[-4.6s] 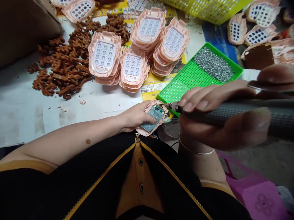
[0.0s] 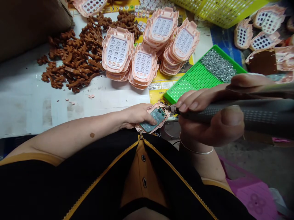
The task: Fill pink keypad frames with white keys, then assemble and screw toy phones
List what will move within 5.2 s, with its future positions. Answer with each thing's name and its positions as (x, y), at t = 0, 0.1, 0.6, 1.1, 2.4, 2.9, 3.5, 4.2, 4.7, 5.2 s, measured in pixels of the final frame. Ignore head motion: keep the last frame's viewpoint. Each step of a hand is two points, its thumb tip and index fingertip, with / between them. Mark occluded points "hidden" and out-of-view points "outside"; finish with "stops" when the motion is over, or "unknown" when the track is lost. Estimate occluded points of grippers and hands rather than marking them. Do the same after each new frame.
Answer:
pink toy phone back shell with circuit board: (154, 119) (154, 119) (154, 119) (154, 119) (154, 112) (154, 111) (153, 113) (152, 113) (145, 118) (77, 113)
gray electric screwdriver: (239, 113) (239, 114) (237, 112) (243, 119) (269, 117) (259, 118) (231, 137) (231, 138) (228, 131) (224, 120)
left hand: (158, 127)/(164, 119) (159, 127)/(164, 118) (158, 127)/(164, 119) (157, 127)/(163, 119) (163, 118)/(163, 104) (162, 117)/(162, 104) (158, 119)/(163, 106) (158, 120)/(161, 108) (148, 124)/(154, 111) (78, 120)/(90, 103)
right hand: (224, 110)/(196, 114) (227, 111)/(203, 112) (218, 112)/(198, 112) (243, 120)/(207, 120) (247, 109)/(264, 95) (261, 115)/(265, 108) (207, 164)/(219, 136) (187, 163)/(177, 144) unknown

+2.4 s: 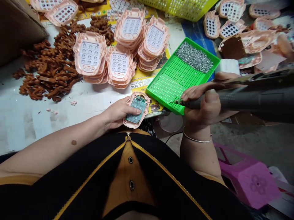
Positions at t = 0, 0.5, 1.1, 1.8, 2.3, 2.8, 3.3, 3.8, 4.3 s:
pink toy phone back shell with circuit board: (136, 110) (136, 109) (135, 111) (135, 111) (127, 117) (57, 122) (37, 122) (41, 123) (42, 121)
gray electric screwdriver: (243, 99) (236, 101) (211, 124) (211, 125) (201, 119) (188, 111) stops
left hand: (144, 114)/(144, 101) (143, 113)/(144, 101) (141, 116)/(144, 103) (140, 117)/(142, 105) (130, 123)/(135, 109) (57, 128)/(70, 111) (35, 127)/(48, 109) (40, 126)/(48, 107) (44, 123)/(53, 107)
right hand: (206, 92)/(218, 78) (216, 96)/(220, 90) (167, 149)/(172, 121) (148, 152)/(146, 136) unknown

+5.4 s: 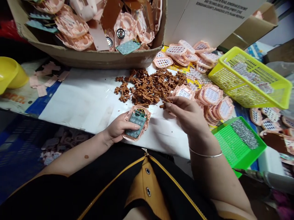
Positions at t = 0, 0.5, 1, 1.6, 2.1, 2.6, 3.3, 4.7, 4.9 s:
pink toy phone back shell with circuit board: (136, 123) (140, 126) (150, 134) (155, 145) (155, 145) (158, 151) (161, 150) (164, 156) (164, 162)
brown plastic antler piece: (164, 101) (166, 120) (166, 139) (172, 129) (169, 130) (172, 139) (177, 139) (183, 138) (186, 144)
pink keypad frame with white keys: (184, 94) (184, 94) (184, 94) (184, 94) (184, 94) (184, 94) (184, 94) (179, 152) (182, 160)
left hand: (142, 129)/(147, 115) (147, 132)/(150, 119) (156, 139)/(159, 129) (162, 154)/(164, 140) (161, 155)/(163, 141) (162, 161)/(165, 151) (165, 161)/(168, 150) (169, 162)/(173, 153) (170, 171)/(174, 161)
right hand: (164, 104)/(164, 101) (168, 124)/(167, 120) (168, 143)/(165, 126) (179, 136)/(176, 129) (173, 140)/(172, 134) (179, 139)/(170, 128) (184, 137)/(178, 131) (204, 161)/(172, 132) (201, 181)/(169, 137)

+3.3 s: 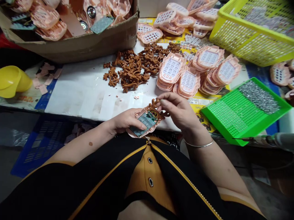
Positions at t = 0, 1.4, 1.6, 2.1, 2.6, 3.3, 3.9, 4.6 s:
pink toy phone back shell with circuit board: (146, 122) (141, 123) (141, 128) (134, 112) (137, 109) (147, 113) (144, 123) (155, 115)
brown plastic antler piece: (158, 108) (158, 102) (161, 107) (136, 92) (148, 95) (156, 94) (142, 101) (162, 100)
pink keypad frame with white keys: (172, 68) (165, 121) (167, 127) (160, 113) (146, 105) (151, 111) (147, 119) (154, 118)
left hand: (148, 130)/(154, 122) (143, 126)/(152, 120) (144, 133)/(154, 128) (126, 90)/(145, 98) (147, 98)/(144, 84) (158, 104)/(153, 91) (157, 110)/(150, 105) (163, 114)/(158, 103)
right hand: (162, 102)/(161, 101) (184, 123)/(157, 104) (179, 140)/(154, 110) (167, 119)/(158, 103) (139, 117)/(144, 92) (142, 125)/(147, 99) (144, 123)/(142, 119) (158, 116)/(152, 108)

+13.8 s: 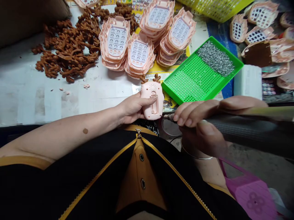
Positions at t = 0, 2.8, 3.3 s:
pink toy phone back shell with circuit board: (152, 100) (154, 102) (146, 98)
gray electric screwdriver: (241, 128) (228, 155) hidden
pink keypad frame with white keys: (153, 102) (154, 104) (146, 105)
left hand: (160, 98)/(159, 96) (162, 103)/(160, 96) (144, 86)/(157, 89)
right hand: (198, 126)/(193, 130) (154, 138)/(163, 139) unknown

